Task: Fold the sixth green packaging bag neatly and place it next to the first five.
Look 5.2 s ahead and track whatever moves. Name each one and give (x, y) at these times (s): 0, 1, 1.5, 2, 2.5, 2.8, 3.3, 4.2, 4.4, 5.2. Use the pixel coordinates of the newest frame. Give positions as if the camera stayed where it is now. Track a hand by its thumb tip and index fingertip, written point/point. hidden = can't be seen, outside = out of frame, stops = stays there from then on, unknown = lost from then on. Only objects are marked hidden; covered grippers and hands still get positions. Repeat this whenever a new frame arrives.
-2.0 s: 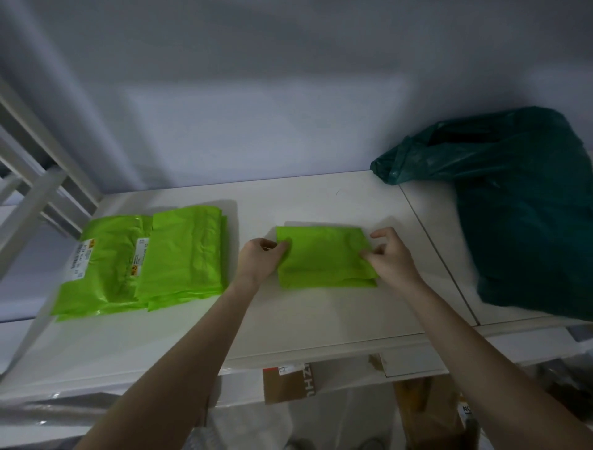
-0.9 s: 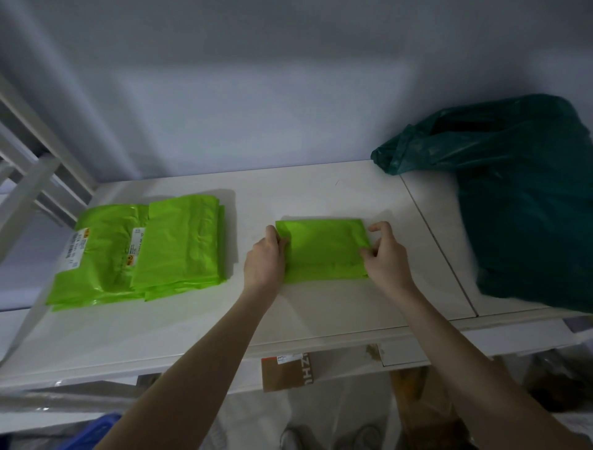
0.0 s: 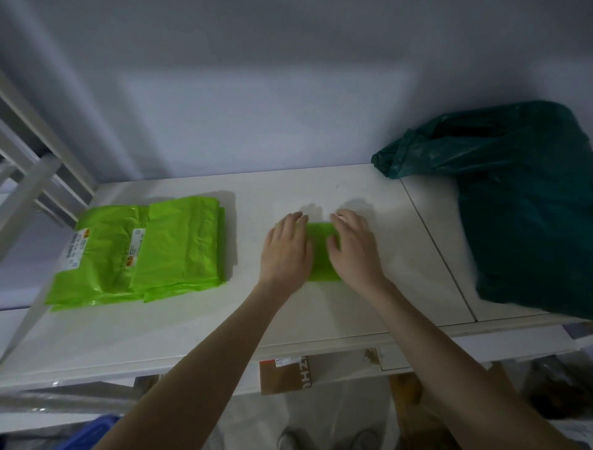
lime green packaging bag: (321, 251) (321, 254) (330, 247) (331, 240) (336, 222) (335, 222) (334, 223) (330, 224) (330, 224) (324, 225)
left hand: (309, 232)/(302, 214) (313, 250)/(306, 224) (313, 236)/(303, 215) (288, 277)/(291, 257) (300, 255)/(300, 230) (302, 257)/(300, 232) (302, 257)/(300, 231) (303, 252)/(300, 233) (307, 260)/(298, 234) (313, 221)/(289, 203)
right hand: (332, 233)/(334, 214) (321, 246)/(342, 224) (330, 232)/(351, 208) (307, 278)/(312, 261) (309, 257)/(312, 250) (311, 258)/(315, 249) (333, 255)/(340, 243) (367, 259)/(373, 238) (369, 265)/(376, 251) (361, 245)/(365, 237)

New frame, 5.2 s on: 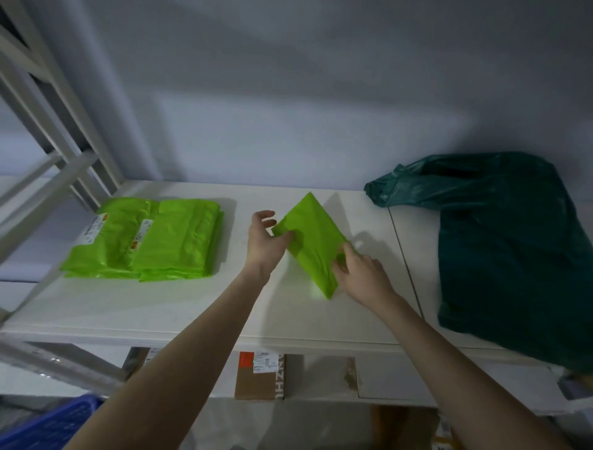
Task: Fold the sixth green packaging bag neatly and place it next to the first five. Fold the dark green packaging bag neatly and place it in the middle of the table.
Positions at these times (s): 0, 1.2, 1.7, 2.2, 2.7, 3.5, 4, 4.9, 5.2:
lime green packaging bag: (313, 241) (163, 225) (144, 233) (142, 231) (129, 220) stops
dark green packaging bag: (459, 182) (459, 182) (459, 182) (459, 182) (459, 182) (459, 182) (448, 188) (416, 206) (365, 232)
left hand: (293, 232)/(276, 213) (134, 219)/(127, 189) (120, 223)/(110, 196) (117, 219)/(111, 189) (206, 200)/(201, 163) (423, 204)/(415, 173) (421, 205)/(410, 178) (394, 168)/(378, 159) (310, 149)/(327, 153)
right hand: (334, 259)/(340, 253) (148, 227)/(178, 201) (121, 228)/(154, 207) (116, 224)/(150, 201) (234, 194)/(253, 171) (480, 212)/(501, 177) (452, 208)/(461, 173) (375, 197)/(369, 180) (351, 186)/(332, 172)

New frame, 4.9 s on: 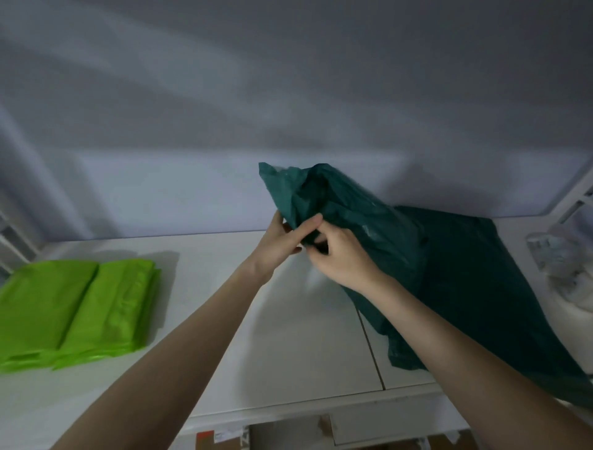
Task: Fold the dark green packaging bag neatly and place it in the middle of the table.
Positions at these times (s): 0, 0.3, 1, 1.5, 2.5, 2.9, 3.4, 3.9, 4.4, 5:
dark green packaging bag: (361, 237) (306, 269) (237, 256) (236, 245) (241, 226) (242, 222) (246, 223) (238, 222) (234, 216) (232, 218)
left hand: (320, 216)/(308, 206) (236, 204)/(255, 206) (182, 155)/(215, 162) (148, 134)/(164, 149) (99, 110)/(109, 127) (104, 85)/(120, 91) (111, 98)/(125, 115) (122, 52)/outside (333, 84)/(297, 108) (329, 77)/(322, 85)
right hand: (308, 245)/(301, 227) (282, 237)/(262, 225) (286, 157)/(301, 149) (297, 146)/(298, 167) (348, 107)/(345, 130) (371, 92)/(352, 101) (364, 96)/(363, 126) (359, 90)/(353, 113) (356, 73)/(324, 115) (318, 107)/(317, 124)

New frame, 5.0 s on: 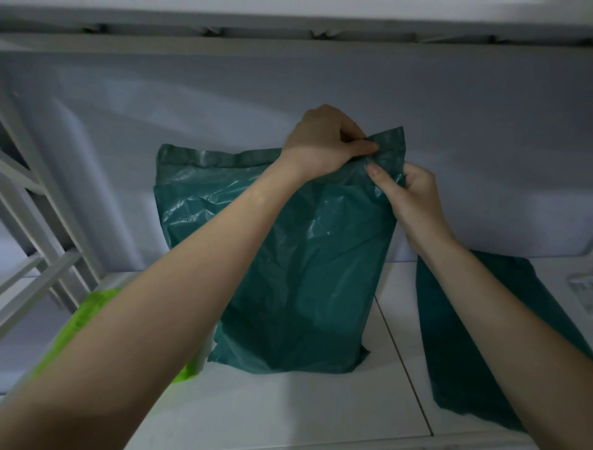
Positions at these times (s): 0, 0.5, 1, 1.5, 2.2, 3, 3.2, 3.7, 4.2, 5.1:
left hand: (378, 141)/(371, 146) (379, 144)/(371, 150) (376, 121)/(363, 138) (354, 150)/(347, 152) (342, 153)/(334, 148) (334, 139)/(326, 145) (333, 122)/(327, 149) (325, 149)/(320, 153) (318, 138)/(314, 146) (335, 134)/(326, 144)
right hand: (369, 164)/(365, 177) (371, 177)/(368, 187) (363, 172)/(364, 166) (345, 175)/(348, 167) (356, 166)/(350, 162) (327, 183)/(323, 181) (332, 175)/(330, 172) (323, 165)/(325, 168) (315, 175)/(317, 177) (332, 174)/(330, 175)

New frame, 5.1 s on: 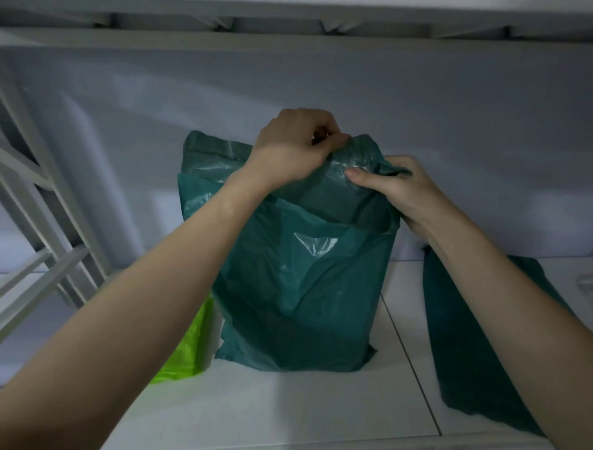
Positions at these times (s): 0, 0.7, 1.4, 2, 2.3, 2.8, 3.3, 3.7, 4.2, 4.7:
dark green packaging bag: (298, 257) (300, 259) (304, 254) (308, 253) (319, 260) (320, 288) (307, 319) (300, 329) (306, 332) (304, 335)
left hand: (348, 131)/(338, 141) (328, 142)/(317, 147) (229, 173)/(193, 150) (250, 278)/(256, 270) (276, 291)/(275, 281) (267, 299)/(247, 293) (232, 301)/(229, 305) (236, 330)/(228, 333) (276, 324)/(268, 315) (335, 358)/(327, 324)
right hand: (344, 171)/(342, 172) (386, 158)/(374, 158) (413, 165)/(400, 180) (360, 285)/(355, 275) (371, 292)/(371, 294) (387, 295)/(394, 289) (366, 297)/(373, 299) (368, 337)/(373, 360) (394, 337)/(390, 355) (404, 362)/(407, 376)

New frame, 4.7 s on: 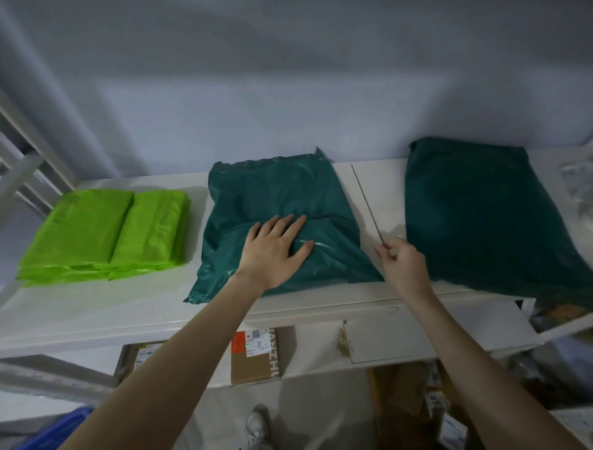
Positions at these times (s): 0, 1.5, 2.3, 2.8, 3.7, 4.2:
dark green packaging bag: (280, 223) (297, 244) (294, 258) (298, 271) (294, 264) (293, 244)
left hand: (310, 240)/(304, 212) (278, 218)/(279, 204) (270, 231)/(253, 208) (277, 207)/(266, 190) (219, 224)/(217, 234) (210, 200)/(210, 198)
right hand: (377, 241)/(380, 254) (290, 223)/(289, 203) (312, 225)/(322, 203) (302, 200)/(304, 184) (352, 220)/(357, 218) (365, 194)/(361, 192)

